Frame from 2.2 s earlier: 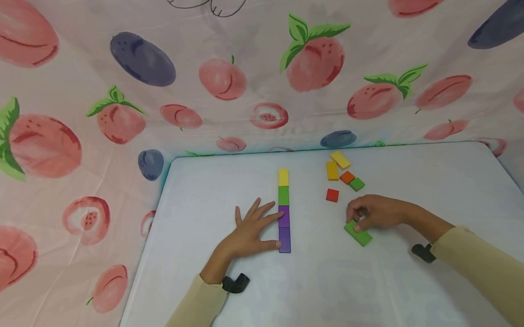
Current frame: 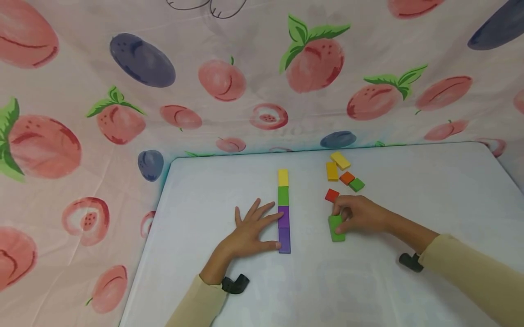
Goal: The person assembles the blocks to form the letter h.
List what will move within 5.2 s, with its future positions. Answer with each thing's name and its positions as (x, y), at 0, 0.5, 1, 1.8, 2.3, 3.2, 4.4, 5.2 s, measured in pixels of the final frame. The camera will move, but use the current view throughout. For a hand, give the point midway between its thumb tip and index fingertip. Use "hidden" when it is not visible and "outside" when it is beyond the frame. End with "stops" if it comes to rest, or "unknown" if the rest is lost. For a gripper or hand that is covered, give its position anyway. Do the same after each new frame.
green rectangular block: (337, 228) (332, 233) (333, 237) stops
right hand: (336, 224) (331, 230) (332, 235) stops

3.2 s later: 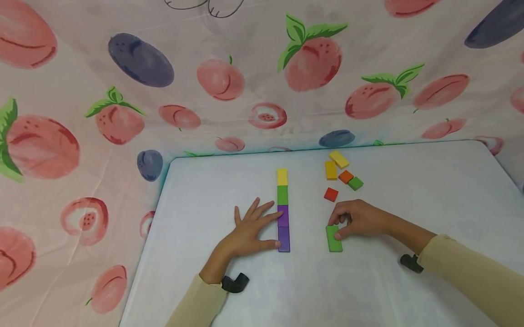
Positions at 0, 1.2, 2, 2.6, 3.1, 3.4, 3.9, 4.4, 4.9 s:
right hand: (332, 231) (333, 231) (333, 232) (333, 232) (333, 232) (333, 227) (333, 195) (335, 169) (332, 168)

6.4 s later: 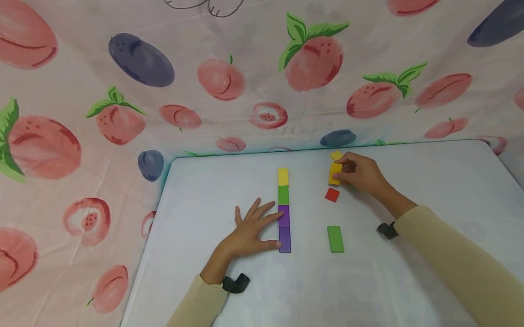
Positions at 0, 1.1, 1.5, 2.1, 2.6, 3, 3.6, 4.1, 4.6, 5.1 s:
golden yellow rectangular block: (335, 174) (337, 201) (334, 208) (333, 213) stops
right hand: (335, 170) (336, 195) (333, 203) stops

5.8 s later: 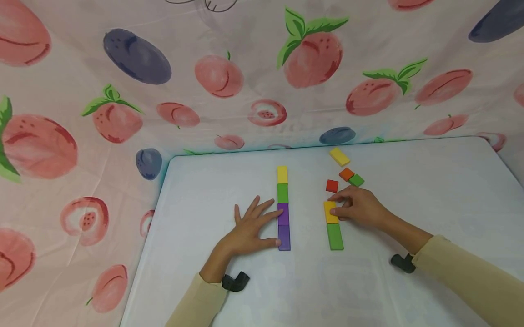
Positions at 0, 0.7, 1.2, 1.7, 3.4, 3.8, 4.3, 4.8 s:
right hand: (331, 207) (330, 207) (329, 212) (329, 212) (330, 212) (330, 209) (336, 176) (344, 156)

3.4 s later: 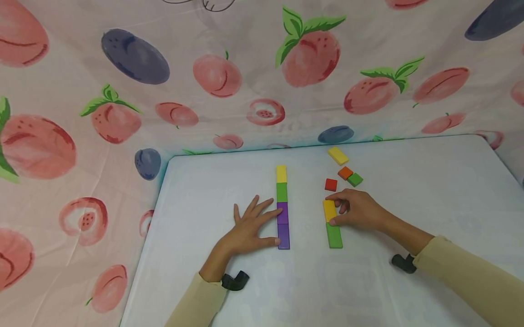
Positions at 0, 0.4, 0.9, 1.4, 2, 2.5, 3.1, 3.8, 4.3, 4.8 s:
light yellow rectangular block: (338, 155) (338, 155) (338, 155) (337, 155) (338, 156) (338, 156) (334, 158) (312, 172) (303, 178) (300, 182)
right hand: (329, 211) (329, 208) (335, 175) (342, 155) (341, 155) (342, 157) (338, 157) (318, 171) (310, 176) (307, 177)

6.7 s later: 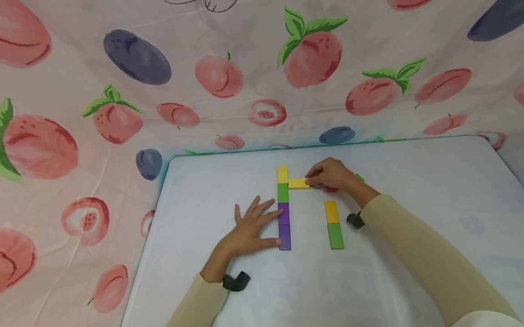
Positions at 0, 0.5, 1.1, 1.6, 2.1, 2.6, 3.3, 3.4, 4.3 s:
right hand: (307, 180) (306, 180) (306, 180) (307, 181) (306, 180) (307, 178) (328, 165) (330, 170) (333, 186)

